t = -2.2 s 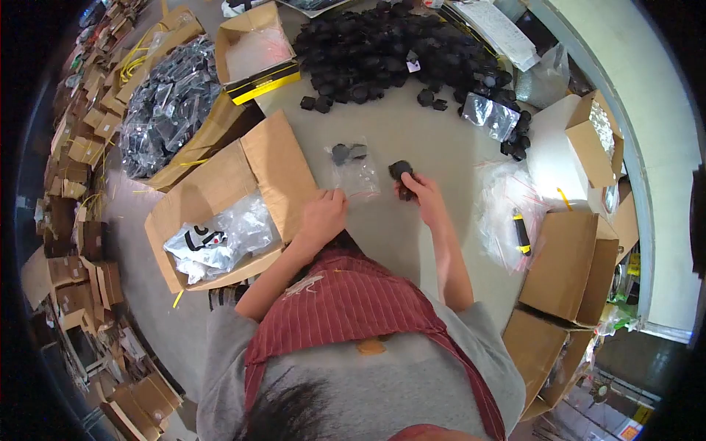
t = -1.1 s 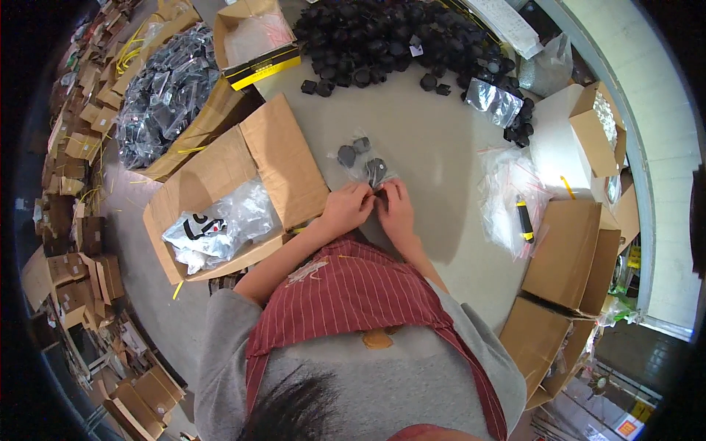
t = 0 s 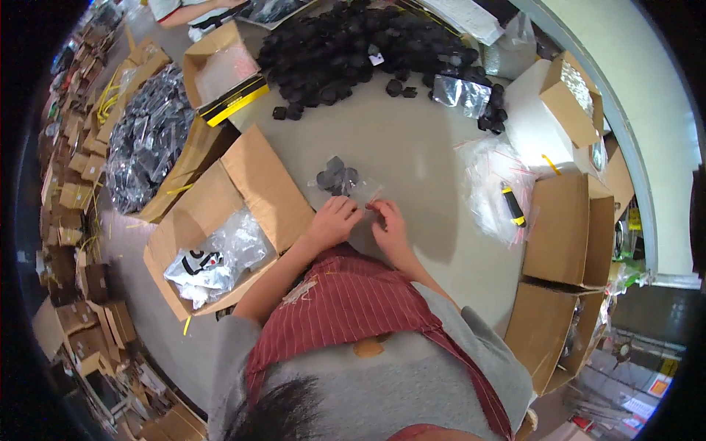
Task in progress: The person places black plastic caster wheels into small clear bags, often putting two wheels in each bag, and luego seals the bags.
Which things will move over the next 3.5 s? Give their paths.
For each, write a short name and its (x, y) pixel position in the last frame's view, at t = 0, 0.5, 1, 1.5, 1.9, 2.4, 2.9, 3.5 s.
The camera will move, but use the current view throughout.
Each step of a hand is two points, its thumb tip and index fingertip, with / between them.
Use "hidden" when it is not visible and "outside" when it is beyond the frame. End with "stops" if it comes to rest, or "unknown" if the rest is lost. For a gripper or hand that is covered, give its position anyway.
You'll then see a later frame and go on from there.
clear zip bag with caster wheels: (342, 181) (392, 232) (432, 221) (490, 227) (520, 214) (537, 209) (509, 256) hidden
clear zip bag: (461, 96) (461, 96) (461, 96) (461, 96) (461, 96) (461, 96) (461, 96) (486, 134)
left hand: (351, 219)/(359, 212) (373, 213)/(382, 208) (421, 211)/(429, 207) (472, 206)/(482, 206) (511, 179)/(515, 177) (537, 195)/(537, 196) (503, 149)/(506, 141) (481, 117)/(482, 115)
right hand: (374, 224)/(370, 207) (390, 222)/(394, 207) (430, 220)/(439, 215) (480, 224)/(489, 218) (523, 252)/(529, 247) (518, 217)/(553, 203) (520, 256)/(513, 243) (558, 289)/(574, 287)

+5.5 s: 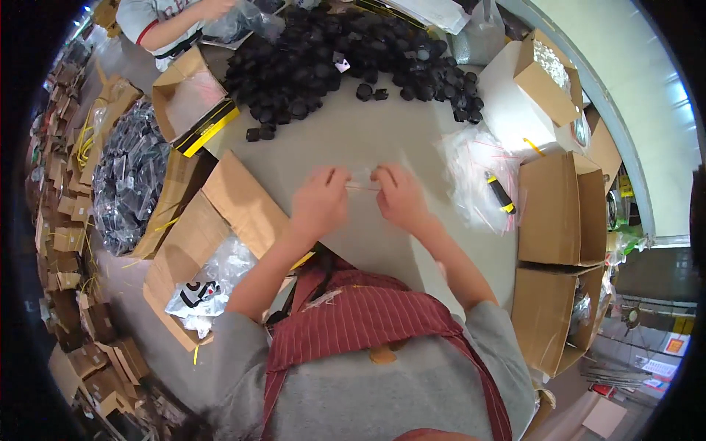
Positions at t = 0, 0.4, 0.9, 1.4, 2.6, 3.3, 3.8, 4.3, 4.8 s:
clear zip bag: (362, 183) (293, 121) (315, 182) (322, 192) (344, 176) (327, 181) (325, 176) (329, 169) (355, 164)
black caster wheel: (371, 93) (369, 94) (359, 163) (359, 198) (354, 189) (330, 180) (322, 177) (327, 160) (343, 151)
left hand: (343, 187)/(346, 179) (294, 164)/(296, 154) (330, 214)/(324, 182) (343, 217)/(339, 184) (346, 209)/(347, 183) (338, 210)/(333, 193) (332, 210)/(328, 204) (329, 202)/(325, 200) (288, 141)/(278, 127)
right hand: (380, 190)/(375, 180) (379, 100)/(385, 82) (362, 162)/(357, 163) (357, 205)/(352, 191) (360, 205)/(359, 198) (352, 213)/(345, 201) (351, 214)/(332, 198) (336, 202)/(327, 176) (366, 202)/(357, 176)

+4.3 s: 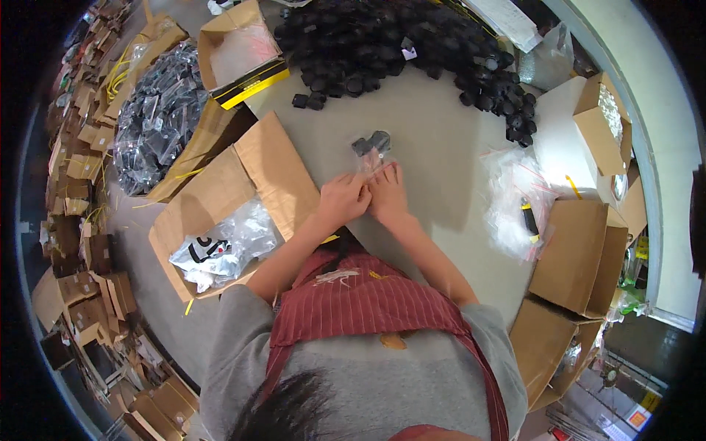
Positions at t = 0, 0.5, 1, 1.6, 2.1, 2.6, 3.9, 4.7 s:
clear zip bag: (372, 153) (398, 154) (408, 159) (397, 157) (395, 162) (394, 169) (391, 163) (391, 158)
black caster wheel: (372, 143) (389, 138) (399, 138) (391, 141) (392, 152) (387, 159) (384, 151) (385, 145)
black caster wheel: (309, 100) (302, 102) (376, 149) (429, 202) (407, 183) (401, 178) (397, 172) (394, 167)
left hand: (365, 187)/(361, 184) (336, 114)/(328, 97) (383, 163)/(380, 138) (393, 194)/(393, 180) (395, 198)/(393, 194) (396, 205)/(394, 198) (394, 193)/(385, 184) (388, 190)/(378, 186)
right hand: (369, 187)/(367, 159) (400, 195)/(397, 167) (418, 219)/(421, 199) (440, 199)/(423, 202) (416, 185)/(408, 187) (404, 200)/(407, 196) (400, 192)/(409, 177) (407, 185)/(403, 166)

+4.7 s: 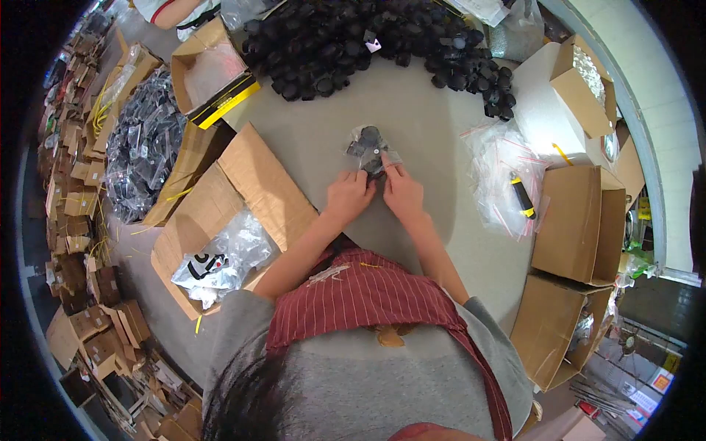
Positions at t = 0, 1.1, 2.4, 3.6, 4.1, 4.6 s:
clear zip bag: (371, 152) (365, 161) (392, 182) (402, 167) (418, 159) (426, 165)
black caster wheel: (363, 140) hidden hidden (393, 156) (407, 145) hidden
black caster wheel: (374, 160) hidden hidden (408, 179) (424, 178) hidden
left hand: (372, 183)/(362, 181) (370, 193)/(364, 191) (386, 180)/(381, 180) (389, 178)/(393, 164) (390, 187)/(403, 157) (403, 186)/(412, 170)
right hand: (390, 176)/(383, 157) (374, 160)/(369, 147) (395, 198)/(412, 160) (428, 189)/(428, 183) (456, 179)/(466, 181) (437, 191)/(453, 184)

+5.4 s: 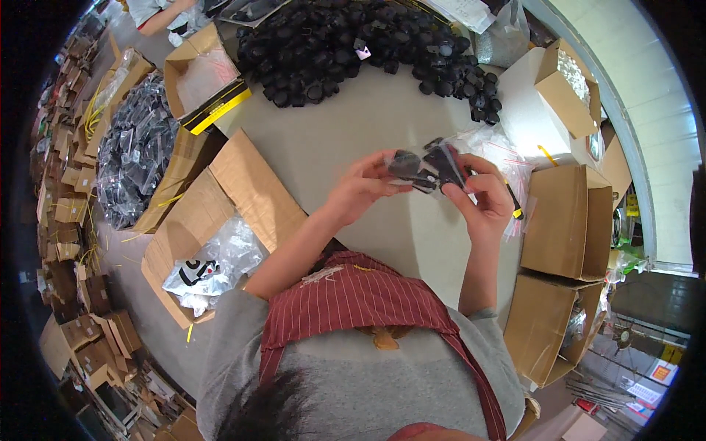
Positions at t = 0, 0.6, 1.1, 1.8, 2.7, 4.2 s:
clear zip bag: (426, 168) (427, 180) (423, 176) (407, 203) (417, 213) hidden
left hand: (398, 176)/(406, 156) (397, 193)/(406, 165) (400, 167)/(406, 149) (414, 184)/(414, 182) (399, 177)/(400, 176) (375, 193)/(376, 184)
right hand: (445, 189)/(464, 190) (454, 194)/(463, 185) (441, 175)/(449, 171) (426, 187)/(430, 180) (438, 241)/(439, 240) (530, 219)/(533, 212)

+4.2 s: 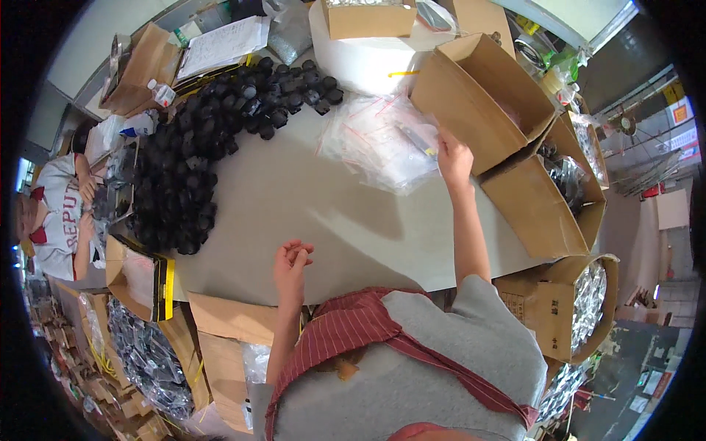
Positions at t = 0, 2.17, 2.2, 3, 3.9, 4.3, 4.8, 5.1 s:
clear zip bag: (408, 138) (328, 275) (327, 274) (288, 227) (267, 249) (272, 255) (235, 276) (270, 279)
black caster wheel: hidden hidden hidden hidden hidden (293, 229) (290, 235) (296, 248)
left hand: (302, 250)/(299, 241) (316, 258)/(324, 267) (314, 258)/(324, 267) (301, 243)/(291, 238) (273, 265)/(270, 264) (272, 272)/(266, 266) (251, 280)/(236, 266) (288, 291)/(274, 275)
right hand: (440, 138)/(436, 130) (323, 265)/(328, 269) (324, 264)/(329, 268) (315, 222)/(301, 207) (295, 114)/(302, 105) (309, 180)/(307, 172) (294, 241)/(292, 216) (300, 255)/(307, 254)

